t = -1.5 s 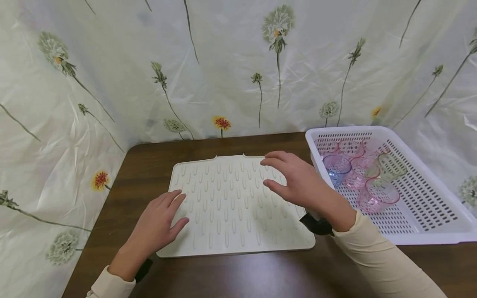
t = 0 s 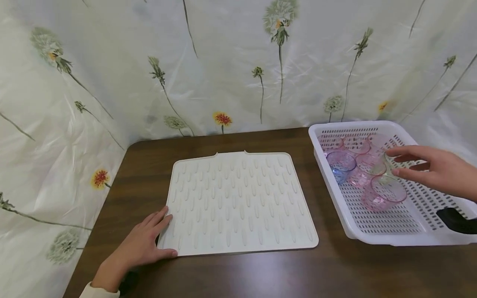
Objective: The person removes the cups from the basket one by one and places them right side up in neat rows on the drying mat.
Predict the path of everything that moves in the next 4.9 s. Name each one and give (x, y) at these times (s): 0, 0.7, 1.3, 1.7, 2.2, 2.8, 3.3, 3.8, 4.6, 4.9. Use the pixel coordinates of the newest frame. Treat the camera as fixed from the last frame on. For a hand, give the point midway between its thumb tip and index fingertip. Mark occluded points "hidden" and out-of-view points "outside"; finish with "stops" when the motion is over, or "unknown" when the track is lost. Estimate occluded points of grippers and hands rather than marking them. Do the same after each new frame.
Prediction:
pink translucent cup: (384, 193) (384, 193) (384, 192) (382, 193) (382, 194) (390, 183) (386, 159) (357, 143) (312, 138) (288, 138)
right hand: (389, 163) (388, 184) (389, 188) (386, 189) (385, 191) (391, 178) (387, 154) (363, 139) (317, 135) (296, 135)

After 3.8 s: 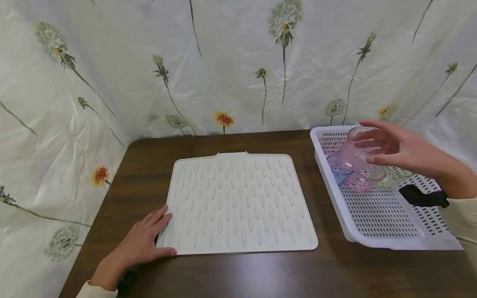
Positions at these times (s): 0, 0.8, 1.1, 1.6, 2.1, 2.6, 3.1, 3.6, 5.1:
pink translucent cup: (361, 147) (315, 141) (294, 141) (263, 142) (242, 148) (222, 156) (206, 155) (196, 159) (190, 164)
right hand: (364, 143) (319, 137) (298, 136) (269, 139) (249, 145) (230, 153) (214, 152) (206, 155) (201, 162)

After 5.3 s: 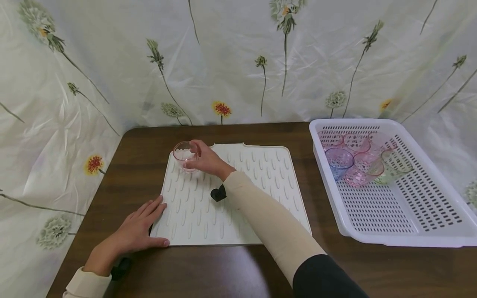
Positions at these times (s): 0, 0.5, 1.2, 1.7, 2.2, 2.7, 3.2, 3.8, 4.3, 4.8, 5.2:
right hand: (198, 153) (211, 142) (252, 126) (301, 131) (340, 132) (381, 137) (403, 146) (396, 153) (394, 161) (391, 166) (389, 164)

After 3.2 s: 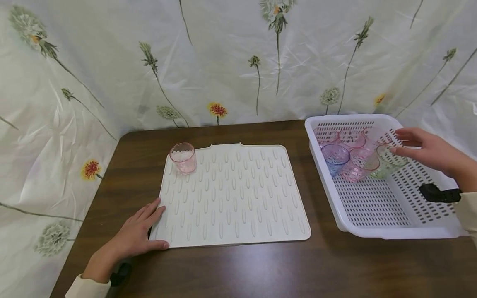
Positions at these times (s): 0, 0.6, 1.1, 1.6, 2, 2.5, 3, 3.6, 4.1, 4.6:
green translucent cup: (388, 161) (388, 161) (386, 162) (384, 166) (379, 166) (376, 165) (378, 165) (385, 158) (395, 133) (375, 124)
right hand: (397, 140) (391, 147) (389, 156) (386, 161) (384, 159) (381, 160) (381, 160) (389, 154) (399, 125) (378, 116)

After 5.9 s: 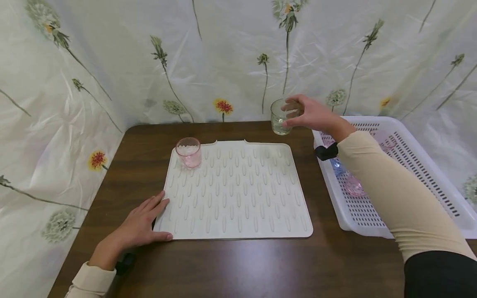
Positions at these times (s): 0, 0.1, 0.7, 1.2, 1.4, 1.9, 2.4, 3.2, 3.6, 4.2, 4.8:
green translucent cup: (283, 117) (280, 118) (246, 124) (233, 135) (229, 139) (220, 147) (217, 151) stops
right hand: (291, 113) (287, 114) (255, 122) (241, 132) (237, 137) (230, 144) (226, 148) (225, 150) (226, 150) (238, 138) (254, 131)

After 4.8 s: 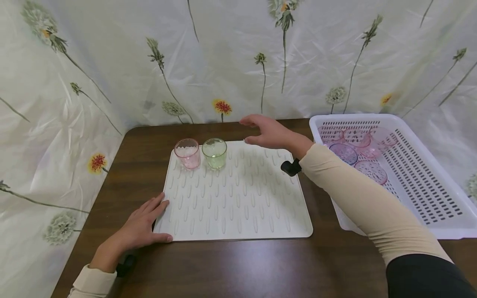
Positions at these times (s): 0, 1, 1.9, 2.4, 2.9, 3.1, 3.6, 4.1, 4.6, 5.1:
pink translucent cup: (370, 174) (370, 174) (370, 174) (370, 174) (367, 177) (367, 177) (366, 177) (375, 163) (382, 147) (369, 126)
right hand: (252, 131) (311, 142) (366, 160) (369, 167) (369, 174) (368, 175) (369, 174) (377, 161) (385, 142) (374, 122)

